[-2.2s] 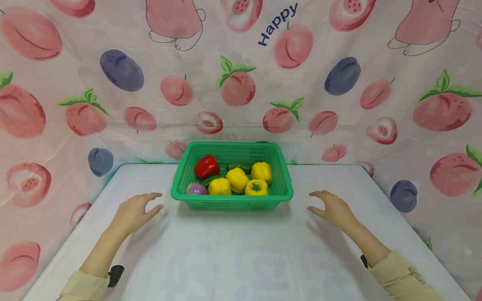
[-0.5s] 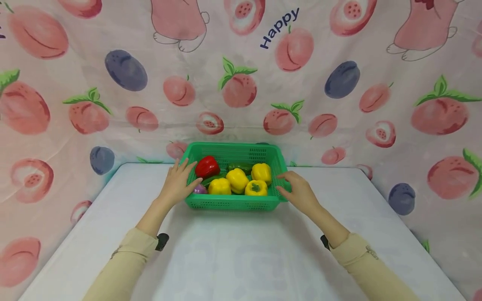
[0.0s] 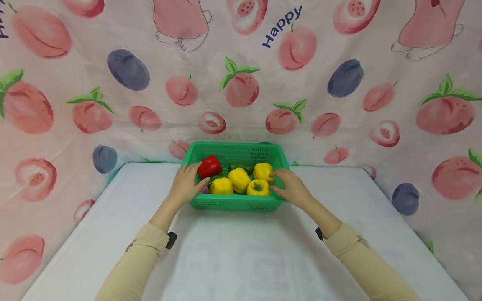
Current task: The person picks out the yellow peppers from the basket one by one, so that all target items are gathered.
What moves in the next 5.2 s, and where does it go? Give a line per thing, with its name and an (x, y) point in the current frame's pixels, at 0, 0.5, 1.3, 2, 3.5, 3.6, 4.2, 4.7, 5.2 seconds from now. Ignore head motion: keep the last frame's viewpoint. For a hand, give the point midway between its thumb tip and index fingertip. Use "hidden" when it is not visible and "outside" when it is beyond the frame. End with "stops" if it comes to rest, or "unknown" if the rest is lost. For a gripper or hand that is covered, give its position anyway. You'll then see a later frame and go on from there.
yellow bell pepper: (258, 188) (258, 188) (258, 188) (257, 187) (261, 181) (262, 180) (265, 178) (269, 177) (280, 175)
right hand: (270, 182) (266, 181) (260, 184) (261, 186) (264, 177) (264, 176) (270, 173) (271, 170) (280, 166)

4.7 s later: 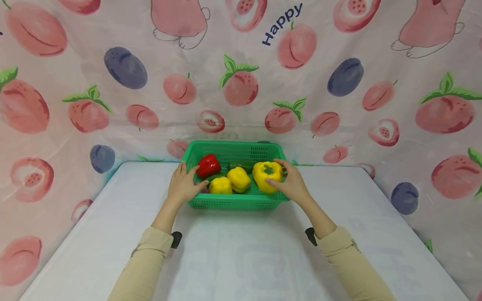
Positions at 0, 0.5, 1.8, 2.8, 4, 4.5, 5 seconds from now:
yellow bell pepper: (268, 176) (280, 175) (298, 166) (305, 166) (300, 173) (298, 176) (300, 178)
right hand: (271, 170) (279, 165) (298, 154) (307, 155) (301, 164) (298, 169) (302, 173)

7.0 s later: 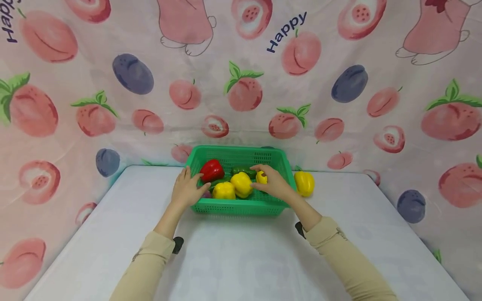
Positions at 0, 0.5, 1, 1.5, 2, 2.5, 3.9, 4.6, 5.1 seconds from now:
yellow bell pepper: (224, 191) (224, 191) (224, 191) (224, 191) (221, 190) (221, 190) (226, 184) (240, 174) (248, 174)
right hand: (252, 177) (232, 183) (226, 187) (222, 188) (220, 189) (219, 189) (229, 183) (244, 174) (253, 171)

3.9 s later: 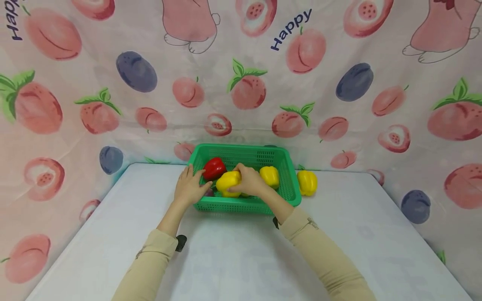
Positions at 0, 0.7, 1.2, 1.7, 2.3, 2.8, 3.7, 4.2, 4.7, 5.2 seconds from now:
yellow bell pepper: (229, 183) (243, 173) (252, 173) (259, 174) (274, 172) (287, 170) (302, 168) (310, 167) (315, 169) (320, 171)
right hand: (232, 181) (247, 173) (256, 170) (262, 172) (278, 172) (291, 171) (306, 168) (313, 168) (321, 169) (326, 169)

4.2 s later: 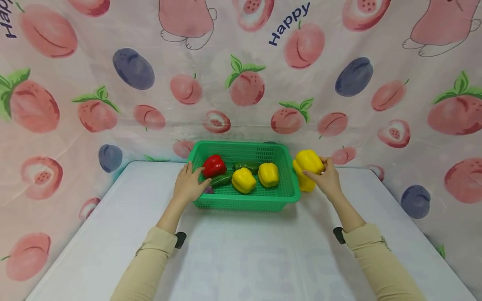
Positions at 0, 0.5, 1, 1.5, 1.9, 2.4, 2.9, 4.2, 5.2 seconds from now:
yellow bell pepper: (309, 164) (314, 165) (320, 167) (327, 167) (330, 168) (330, 169) (328, 173) (325, 181) (326, 181)
right hand: (313, 164) (320, 166) (325, 166) (332, 167) (335, 168) (335, 169) (334, 174) (330, 181) (333, 176)

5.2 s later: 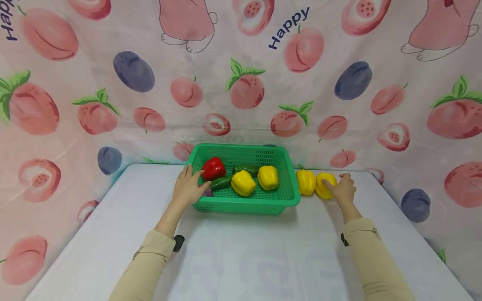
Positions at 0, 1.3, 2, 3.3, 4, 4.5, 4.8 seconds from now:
right hand: (333, 179) (279, 142) (247, 156) (230, 168) (237, 176) stops

